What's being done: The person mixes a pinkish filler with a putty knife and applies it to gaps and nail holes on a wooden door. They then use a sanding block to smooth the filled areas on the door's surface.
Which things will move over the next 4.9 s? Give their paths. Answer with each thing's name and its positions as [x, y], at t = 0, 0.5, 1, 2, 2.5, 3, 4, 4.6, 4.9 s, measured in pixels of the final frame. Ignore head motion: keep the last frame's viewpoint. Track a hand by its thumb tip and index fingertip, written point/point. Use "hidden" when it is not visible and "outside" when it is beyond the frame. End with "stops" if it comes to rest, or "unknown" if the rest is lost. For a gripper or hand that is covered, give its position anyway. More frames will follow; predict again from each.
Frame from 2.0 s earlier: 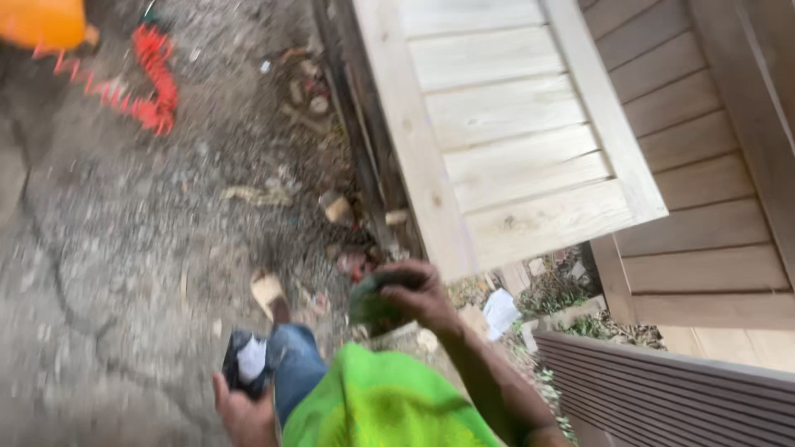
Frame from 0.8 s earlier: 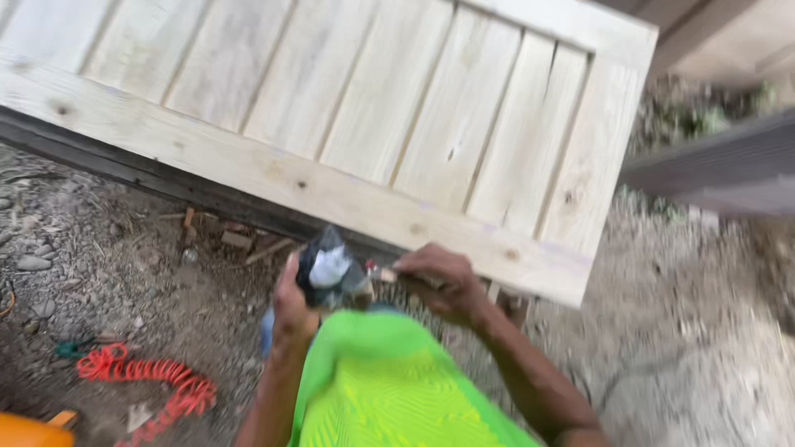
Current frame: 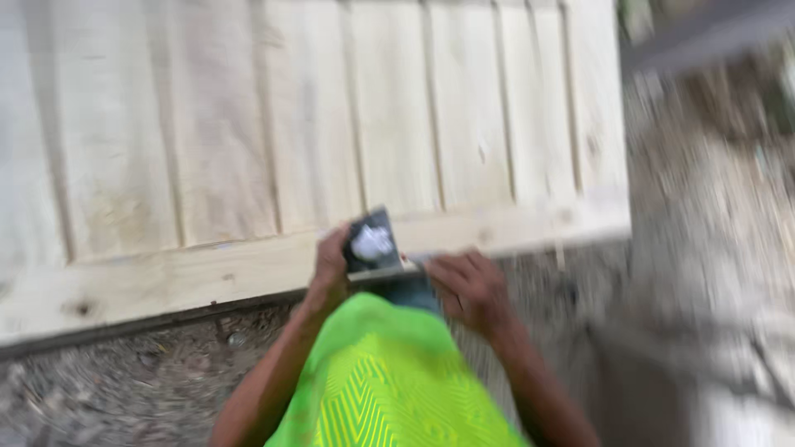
dark metal scraper plate with a blob of filler: [371, 242] [406, 228] [418, 232] [431, 211] [424, 212] [428, 221] [429, 205] stops
flat metal putty knife blade: [425, 263] [448, 250] [455, 236] [455, 218] [445, 232] [459, 233] [452, 223] [465, 209] [455, 215]
left hand: [344, 224]/[364, 229] [388, 209]/[403, 220] [406, 205]/[422, 206] [422, 192]/[429, 196] [413, 193]/[425, 198] [415, 196]/[430, 200] [415, 186]/[433, 189] stops
right hand: [434, 276]/[430, 263] [442, 274]/[437, 260] [441, 249]/[435, 238] [448, 225]/[439, 223] [442, 235]/[438, 233] [456, 241]/[449, 235] [449, 229]/[441, 225] stops

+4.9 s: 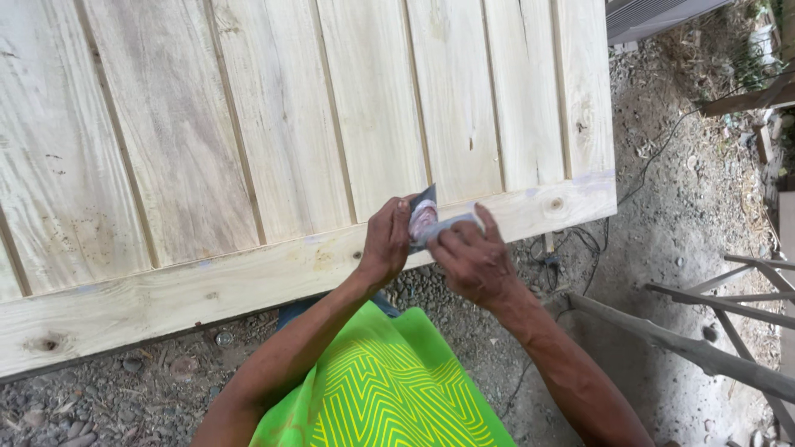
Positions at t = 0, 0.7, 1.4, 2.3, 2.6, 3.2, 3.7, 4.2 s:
dark metal scraper plate with a blob of filler: [420, 219] [445, 222] [480, 265] [458, 267] [463, 243] [454, 218] [480, 224] [446, 228]
flat metal putty knife blade: [451, 227] [498, 233] [552, 288] [508, 292] [511, 258] [481, 255] [485, 239] [516, 266]
left hand: [403, 202]/[423, 203] [413, 185]/[446, 201] [451, 198]/[484, 231] [434, 205]/[461, 230] [421, 202]/[456, 212] [418, 198]/[449, 197] [462, 229]/[471, 210] [418, 191]/[441, 205]
right hand: [441, 241]/[437, 240] [489, 257]/[491, 248] [555, 268]/[563, 263] [526, 267]/[526, 260] [513, 277]/[520, 267] [498, 254]/[507, 239] [498, 228]/[501, 216] [525, 280]/[536, 281]

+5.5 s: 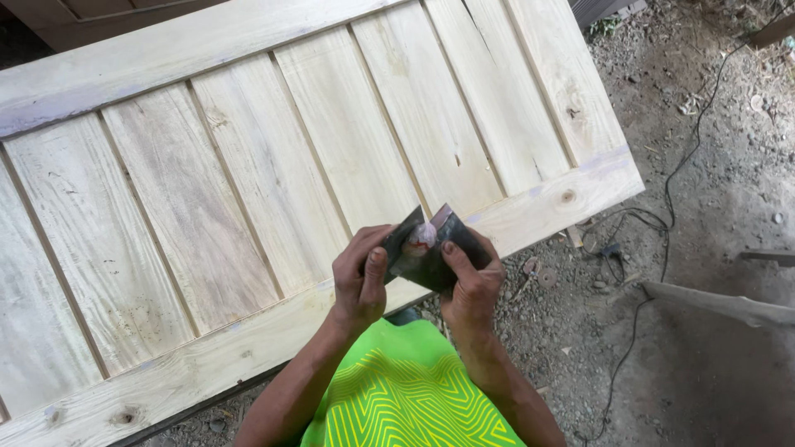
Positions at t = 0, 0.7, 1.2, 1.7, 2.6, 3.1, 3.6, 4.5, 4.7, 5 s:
dark metal scraper plate with a blob of filler: [402, 243] [411, 245] [420, 245] [386, 229] [385, 225] [407, 248] [402, 240] [376, 210] [374, 207] [384, 200]
flat metal putty knife blade: [442, 252] [445, 253] [475, 244] [467, 236] [434, 262] [495, 233] [453, 234] [403, 209] [386, 201] [386, 198]
left hand: [380, 247]/[393, 226] [383, 215]/[409, 223] [382, 218]/[408, 218] [351, 208]/[377, 208] [357, 222]/[377, 207] [381, 235]/[402, 232] [363, 204]/[393, 210] [352, 197]/[378, 188] [347, 187]/[373, 185] [351, 178]/[376, 178]
right hand: [448, 244]/[457, 226] [444, 285]/[447, 270] [494, 273]/[496, 238] [496, 254]/[492, 228] [451, 254]/[455, 234] [520, 236]/[547, 223] [460, 251]/[455, 245] [403, 230]/[393, 222] [389, 221]/[381, 214] [400, 227]/[397, 193]

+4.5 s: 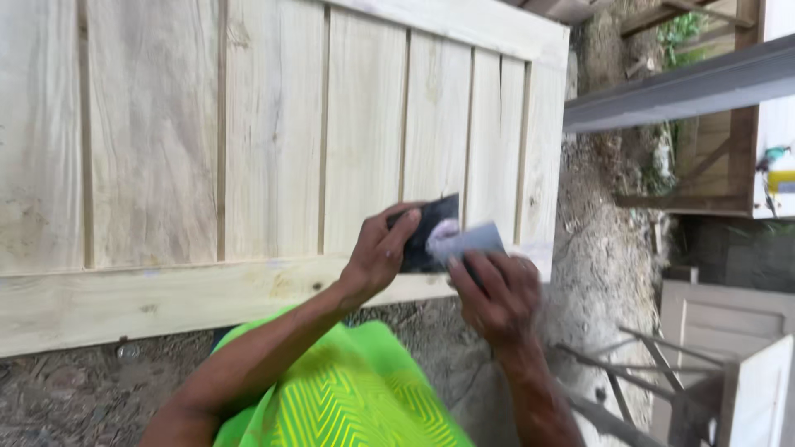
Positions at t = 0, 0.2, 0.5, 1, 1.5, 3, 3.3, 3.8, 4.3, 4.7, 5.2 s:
dark metal scraper plate with a blob of filler: [426, 233] [423, 229] [433, 227] [397, 184] [440, 204] [433, 151] [444, 132] [445, 117] [444, 111] [454, 112] [426, 67]
flat metal putty knife blade: [470, 248] [468, 238] [477, 239] [473, 255] [445, 240] [485, 208] [492, 161] [469, 137] [474, 128] [478, 124] [501, 93]
left hand: [415, 214]/[431, 213] [411, 201]/[427, 208] [411, 193]/[431, 203] [375, 158]/[401, 157] [424, 207]/[434, 193] [432, 117]/[434, 127] [449, 101]/[447, 116] [450, 90]/[445, 104] [447, 87]/[443, 99] [454, 88]/[453, 99] [415, 46]/[417, 54]
right hand: [458, 266]/[457, 257] [460, 256]/[458, 248] [482, 269]/[492, 240] [493, 252]/[495, 234] [457, 237]/[462, 221] [489, 214]/[496, 202] [486, 174]/[488, 160] [461, 154]/[460, 138] [465, 142]/[462, 129] [470, 139]/[467, 122] [500, 105]/[495, 90]

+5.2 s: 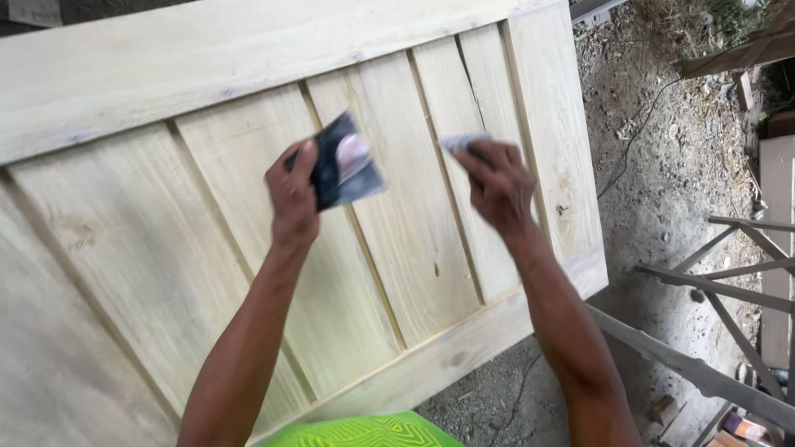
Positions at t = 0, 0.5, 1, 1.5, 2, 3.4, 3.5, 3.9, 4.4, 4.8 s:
dark metal scraper plate with a blob of filler: [340, 163] [312, 189] [313, 192] [309, 190] [352, 200] [305, 163] [299, 158] [296, 175] stops
flat metal putty knife blade: [467, 147] [469, 44] [466, 46] [467, 120] [410, 212] [458, 59] [457, 55] [450, 76] [454, 66] [456, 51]
left hand: [308, 147]/[321, 144] [287, 173]/[301, 172] [288, 173]/[301, 178] [283, 173]/[297, 170] [337, 179]/[352, 175] [273, 143]/[286, 145] [263, 149]/[280, 160] [261, 153]/[276, 159] [265, 152]/[282, 154] [265, 149]/[283, 152]
right hand: [471, 162]/[456, 150] [477, 65]/[459, 50] [476, 72]/[459, 59] [474, 135]/[462, 123] [418, 233]/[399, 222] [462, 74]/[456, 53] [445, 84]/[444, 62] [439, 102]/[444, 80] [470, 75]/[454, 57] [473, 57]/[448, 48]

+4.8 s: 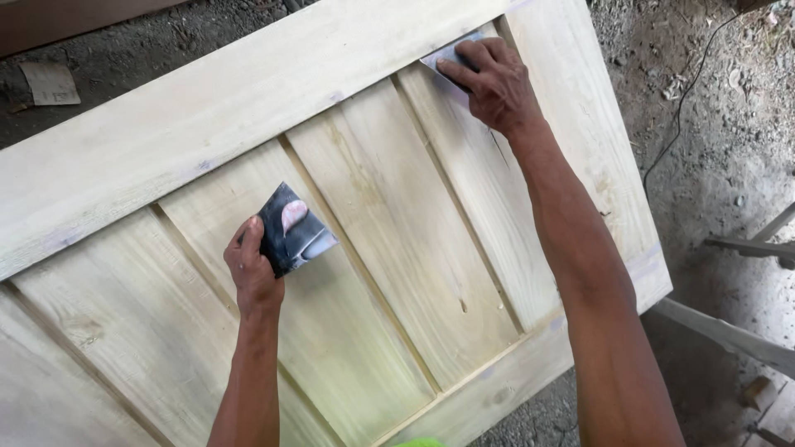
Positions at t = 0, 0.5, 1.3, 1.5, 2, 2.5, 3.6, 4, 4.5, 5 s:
dark metal scraper plate with a blob of filler: [292, 230] [293, 223] [296, 228] [302, 230] [296, 232] [300, 226] [309, 234] [305, 238] [305, 243] [305, 233]
flat metal putty knife blade: [452, 61] [458, 52] [496, 156] [500, 135] [444, 118] [534, 122] [446, 86] [498, 133] [490, 81] [465, 73]
left hand: [253, 214]/[274, 212] [253, 215]/[273, 218] [258, 218]/[277, 220] [264, 219]/[281, 219] [261, 212]/[279, 209] [265, 216]/[280, 222] [275, 218]/[290, 220] [272, 222]/[289, 226] [274, 228]/[288, 232] [273, 220]/[291, 222]
right hand: [473, 64]/[442, 60] [482, 74]/[447, 63] [518, 170]/[486, 167] [504, 140]/[489, 118] [447, 114]/[449, 94] [525, 118]/[528, 116] [428, 110]/[441, 97] [511, 102]/[525, 93] [488, 65]/[491, 66] [476, 94]/[455, 81]

